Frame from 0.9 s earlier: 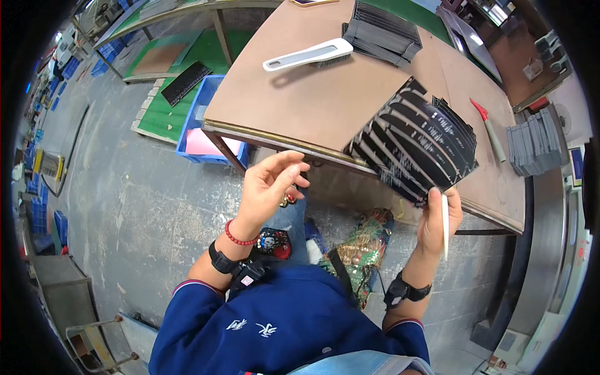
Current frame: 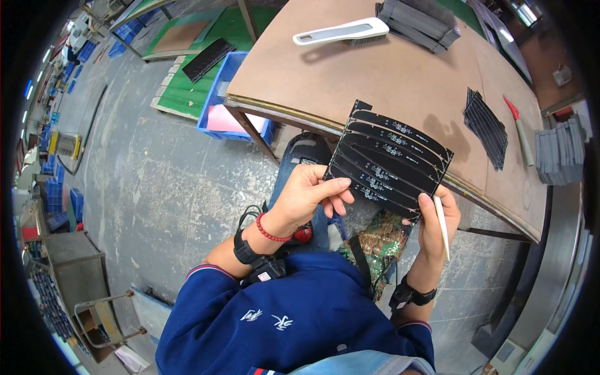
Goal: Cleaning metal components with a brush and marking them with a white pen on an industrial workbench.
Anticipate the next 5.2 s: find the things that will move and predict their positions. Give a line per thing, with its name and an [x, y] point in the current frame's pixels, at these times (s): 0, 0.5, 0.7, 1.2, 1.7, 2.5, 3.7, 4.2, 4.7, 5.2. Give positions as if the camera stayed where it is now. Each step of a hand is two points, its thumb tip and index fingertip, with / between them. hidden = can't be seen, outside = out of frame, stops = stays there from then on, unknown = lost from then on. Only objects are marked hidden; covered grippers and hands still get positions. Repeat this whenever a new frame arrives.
black slotted metal panel: [389, 161] [386, 167] [489, 172] [495, 130] [495, 130] [484, 121] [480, 113] [488, 113] [486, 128] [479, 110]
white marking pen: [442, 227] [440, 232] [499, 260] [493, 184] [504, 177] [512, 166] stops
small pile of black panels: [486, 128] [486, 128] [486, 128] [486, 128] [486, 128] [486, 128] [486, 123] [485, 128] [481, 121] [477, 108]
left hand: [346, 182]/[348, 192] [336, 172]/[338, 184] [319, 148]/[326, 162] [314, 157]/[319, 167] [302, 152]/[309, 164] [285, 145]/[294, 158] [304, 91]/[306, 95] [301, 94]/[302, 96] [305, 93]/[305, 96] [304, 89]/[305, 94]
right hand: [424, 197]/[423, 188] [420, 202]/[423, 194] [501, 216]/[505, 220] [482, 168]/[493, 156] [515, 172]/[518, 159] [469, 144]/[480, 142] [467, 152]/[486, 128] [490, 155]/[494, 138] [496, 163]/[501, 150] [480, 120]/[482, 107]

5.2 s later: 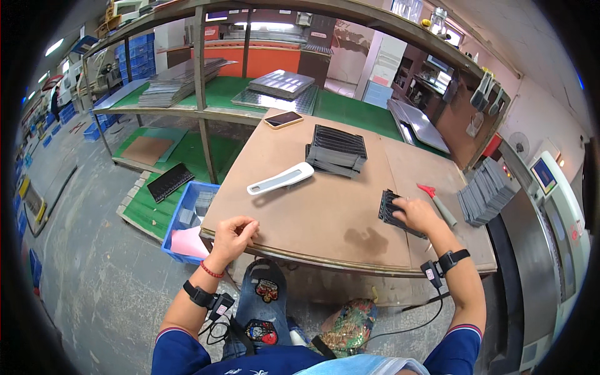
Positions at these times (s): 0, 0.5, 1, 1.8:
black slotted metal panel: [339, 141] [344, 142] [352, 220] [337, 218]
left hand: [258, 227]/[258, 231] [256, 217]/[256, 219] [262, 213]/[261, 214] [252, 228]/[238, 198]
right hand: [398, 218]/[398, 206] [369, 168]/[368, 161] [390, 233]/[388, 228] [374, 241]/[370, 235]

